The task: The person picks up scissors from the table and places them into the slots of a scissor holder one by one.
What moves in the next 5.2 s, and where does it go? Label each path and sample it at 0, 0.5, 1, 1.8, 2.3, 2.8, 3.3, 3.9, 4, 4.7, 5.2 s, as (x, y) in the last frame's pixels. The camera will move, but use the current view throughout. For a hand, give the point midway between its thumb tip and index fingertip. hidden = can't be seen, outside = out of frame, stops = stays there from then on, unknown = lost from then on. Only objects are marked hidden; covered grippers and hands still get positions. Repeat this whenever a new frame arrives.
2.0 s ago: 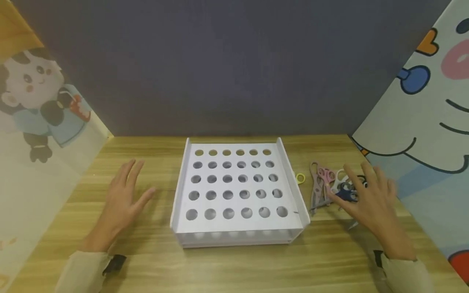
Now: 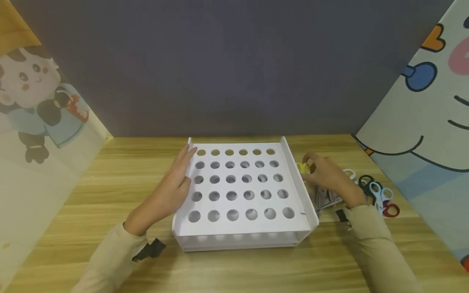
small yellow scissors: (303, 169) (313, 156) (317, 147) (318, 130) (286, 135) (276, 143) (274, 148) stops
right hand: (304, 169) (313, 154) (319, 141) (323, 122) (291, 127) (279, 137) (275, 143) (287, 141) (290, 141) (333, 144) (332, 161)

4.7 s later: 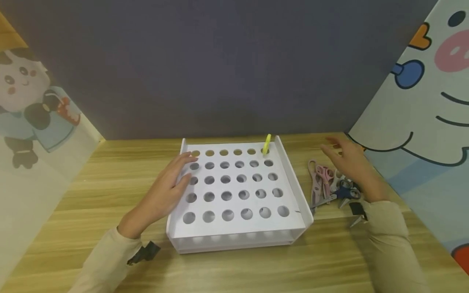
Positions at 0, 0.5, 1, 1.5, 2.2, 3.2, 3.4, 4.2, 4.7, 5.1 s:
small pink scissors: (325, 179) (325, 179) (324, 179) (325, 177) (322, 168) (315, 161) (316, 156) (314, 145) (295, 134) (261, 130)
right hand: (326, 142) (326, 159) (322, 170) (323, 169) (322, 156) (318, 145) (320, 142) (315, 140) (294, 130) (261, 125)

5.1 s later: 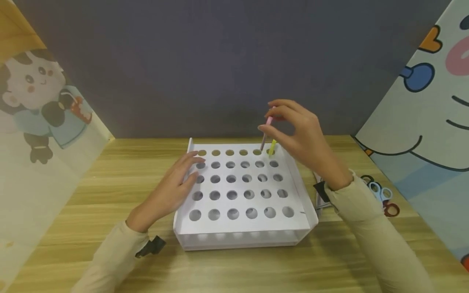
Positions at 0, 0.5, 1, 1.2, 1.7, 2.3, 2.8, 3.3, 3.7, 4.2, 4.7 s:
small pink scissors: (267, 129) (248, 138) (245, 149) stops
right hand: (267, 125) (247, 134) (244, 151) (245, 150) (261, 148) (287, 148) (306, 144) (324, 150) (324, 160) (325, 171) (317, 173)

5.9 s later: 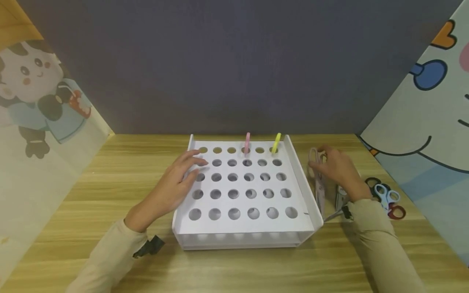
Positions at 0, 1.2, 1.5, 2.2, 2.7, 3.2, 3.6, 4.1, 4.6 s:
large dusty-pink scissors: (318, 173) (318, 163) (318, 163) (318, 157) (321, 152) (324, 148) (330, 137) (340, 126) (324, 124)
right hand: (318, 157) (320, 150) (320, 150) (323, 148) (327, 141) (331, 138) (338, 129) (348, 119) (332, 118)

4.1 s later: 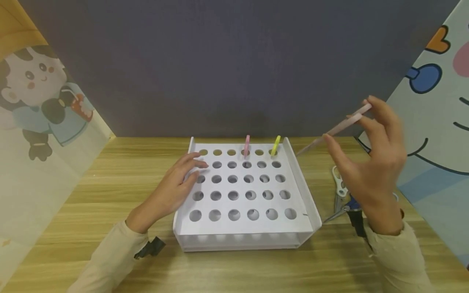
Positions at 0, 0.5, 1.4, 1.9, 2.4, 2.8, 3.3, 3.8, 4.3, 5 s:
large dusty-pink scissors: (335, 130) (319, 129) (243, 115) (221, 119) (215, 135) (213, 134) (219, 134) stops
right hand: (345, 123) (329, 122) (249, 108) (221, 112) (213, 130) (212, 132) (223, 127) (250, 131) (284, 137) (324, 142)

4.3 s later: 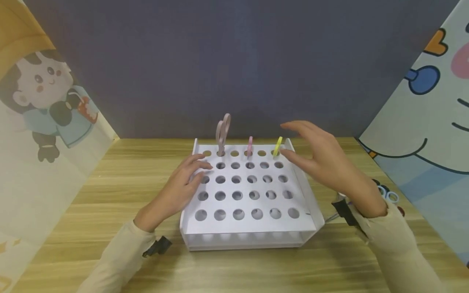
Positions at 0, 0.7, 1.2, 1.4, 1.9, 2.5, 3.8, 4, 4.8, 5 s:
white-handled scissors: (343, 180) (343, 180) (343, 180) (343, 180) (343, 181) (341, 183) (338, 170) (338, 167) (345, 154) hidden
right hand: (286, 139) (324, 143) (339, 153) (345, 160) (343, 174) (339, 174) (333, 155) (332, 152) (334, 142) (336, 138)

